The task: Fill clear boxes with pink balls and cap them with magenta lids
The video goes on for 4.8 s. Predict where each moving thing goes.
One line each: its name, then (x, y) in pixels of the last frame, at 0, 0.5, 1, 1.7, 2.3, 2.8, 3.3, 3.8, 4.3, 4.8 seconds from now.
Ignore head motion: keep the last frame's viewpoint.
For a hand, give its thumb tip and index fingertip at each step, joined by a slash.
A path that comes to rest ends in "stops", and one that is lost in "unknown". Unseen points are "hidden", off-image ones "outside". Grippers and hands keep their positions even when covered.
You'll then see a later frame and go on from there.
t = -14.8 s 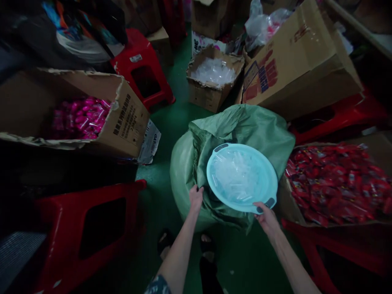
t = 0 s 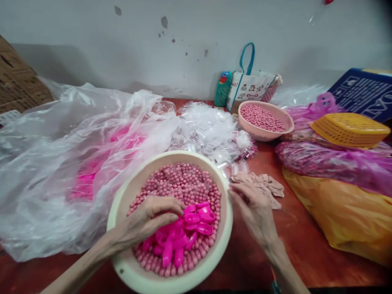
bunch of magenta lids: (181, 230) (171, 242) stops
magenta lid: hidden (238, 195) (221, 192) (188, 186) (191, 190) (183, 199) (184, 202) (184, 195) (179, 201) (185, 197)
small clear box of pink balls: hidden hidden (175, 188) (172, 191) (177, 201) (175, 211) (177, 214) (176, 210) (172, 215) (174, 214)
left hand: (178, 215)/(184, 217) (174, 189)/(171, 186) (180, 201)/(179, 204) (182, 199)/(178, 192) (180, 207)/(181, 212) (179, 214)/(181, 217) (181, 215)/(187, 219) (177, 207)/(181, 197) (176, 209)/(180, 191) (176, 208)/(182, 189)
right hand: (228, 196)/(222, 192) (239, 200)/(236, 199) unknown

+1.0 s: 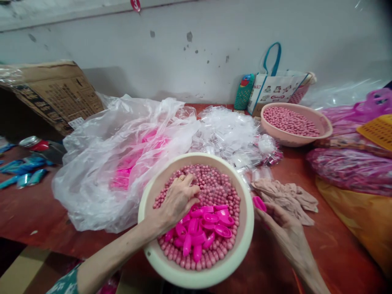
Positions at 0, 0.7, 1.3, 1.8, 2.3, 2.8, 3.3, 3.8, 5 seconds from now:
magenta lid: (240, 196) (207, 186) (211, 190) (203, 197) (203, 199) (203, 193) (199, 198) (204, 196) (190, 190)
small clear box of pink balls: (195, 186) (193, 188) (198, 198) (195, 206) (197, 210) (196, 206) (192, 210) (195, 209) (185, 205)
left hand: (199, 199)/(198, 202) (202, 196)/(199, 189) (200, 204)/(201, 208) (199, 210)/(201, 213) (201, 211)/(206, 216) (198, 204)/(201, 195) (197, 206)/(200, 189) (197, 204)/(202, 187) (190, 194)/(189, 176)

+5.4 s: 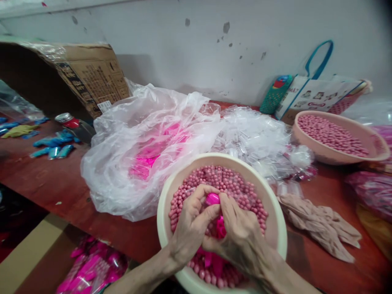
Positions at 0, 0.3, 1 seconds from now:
magenta lid: (213, 199) (210, 196) (229, 218)
left hand: (221, 203)/(220, 197) (220, 199)/(218, 195) (235, 226)/(228, 227)
right hand: (208, 224)/(213, 201) (208, 219)/(210, 199) (219, 176)/(203, 194)

